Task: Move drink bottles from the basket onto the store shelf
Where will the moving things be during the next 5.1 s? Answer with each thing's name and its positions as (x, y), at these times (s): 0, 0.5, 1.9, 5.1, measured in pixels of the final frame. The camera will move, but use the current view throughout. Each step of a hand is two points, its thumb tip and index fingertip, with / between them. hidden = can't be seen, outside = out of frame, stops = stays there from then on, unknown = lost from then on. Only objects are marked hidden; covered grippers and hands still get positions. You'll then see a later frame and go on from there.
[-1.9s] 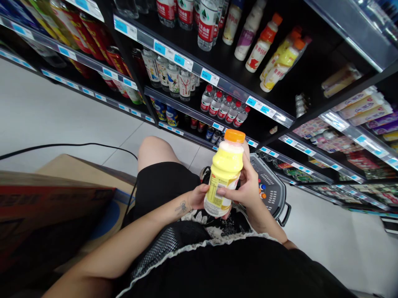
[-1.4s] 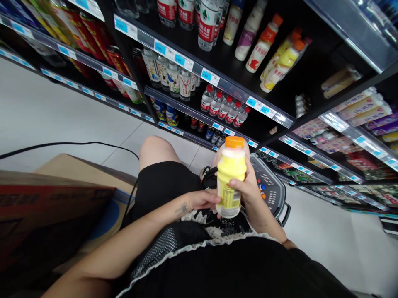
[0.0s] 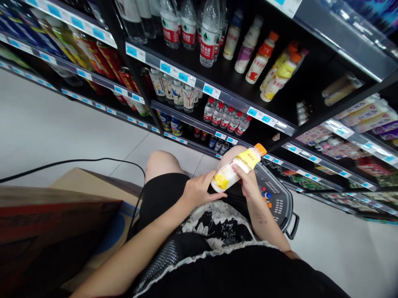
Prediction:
yellow drink bottle with orange cap: (238, 168) (281, 112) (274, 91) hidden
left hand: (224, 194)/(217, 172) (177, 160)/(171, 154) (177, 151)/(172, 149) unknown
right hand: (233, 166)/(234, 161) (267, 113)/(278, 107) (261, 99)/(276, 93) unknown

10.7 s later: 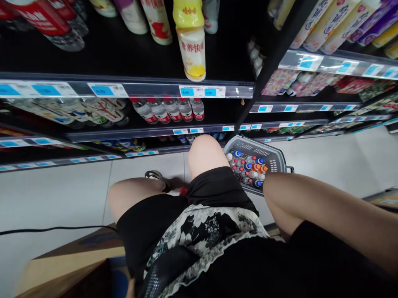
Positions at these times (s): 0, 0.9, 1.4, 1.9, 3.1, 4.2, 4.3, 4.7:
blue and white drink bottle with blue cap: hidden (257, 177) hidden hidden (211, 210) (182, 198) (183, 197) (174, 223)

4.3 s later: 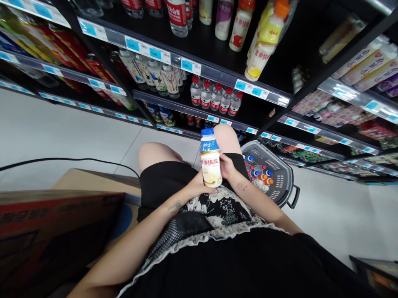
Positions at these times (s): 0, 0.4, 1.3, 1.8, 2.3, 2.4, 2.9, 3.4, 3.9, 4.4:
blue and white drink bottle with blue cap: (210, 158) (210, 162) (201, 173) (202, 172) (200, 173) (201, 173) (202, 174) (202, 175) (206, 172) (197, 168)
left hand: (219, 190)/(216, 162) (215, 195)/(222, 180) (220, 214)/(234, 192) (219, 218)/(232, 191) (217, 219)/(231, 195) (216, 219)/(231, 195) (217, 220)/(234, 193) (217, 221)/(234, 195) (216, 217)/(228, 191) (207, 217)/(224, 197)
right hand: (216, 149)/(207, 151) (215, 164)/(213, 155) (197, 193)/(207, 161) (196, 191)/(207, 160) (194, 193)/(207, 162) (194, 192)/(207, 162) (195, 195)/(208, 162) (193, 199)/(208, 163) (199, 188)/(209, 159) (205, 189)/(205, 154)

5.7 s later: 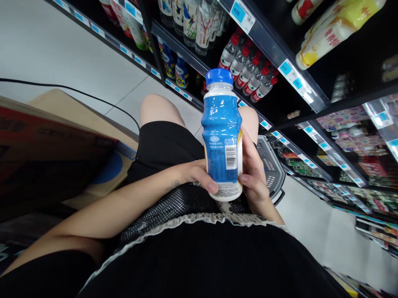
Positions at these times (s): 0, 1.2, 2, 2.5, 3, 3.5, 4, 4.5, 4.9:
blue and white drink bottle with blue cap: (223, 137) (214, 143) (219, 134) (219, 125) (238, 134) (299, 112) (360, 43) outside outside
left hand: (210, 196)/(235, 188) (213, 208)/(237, 185) (225, 183)/(237, 171) (230, 162)/(235, 151) (219, 145)/(224, 131) (172, 95)/(172, 95) (175, 91)/(175, 91) (169, 90)/(170, 92) (164, 89)/(167, 91)
right hand: (232, 171)/(235, 130) (232, 188)/(233, 136) (233, 158)/(231, 123) (230, 137)/(231, 113) (224, 133)/(228, 127) (286, 109)/(300, 103) (333, 40)/(368, 37) outside outside

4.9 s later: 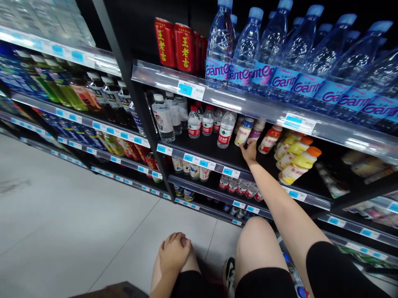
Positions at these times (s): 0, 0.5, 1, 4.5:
left hand: (184, 240)/(185, 236) (185, 237)/(186, 234) (182, 239)/(183, 236) (177, 236)/(179, 231)
right hand: (241, 145)/(248, 140) (232, 145)/(234, 136) (230, 142)/(234, 134) unknown

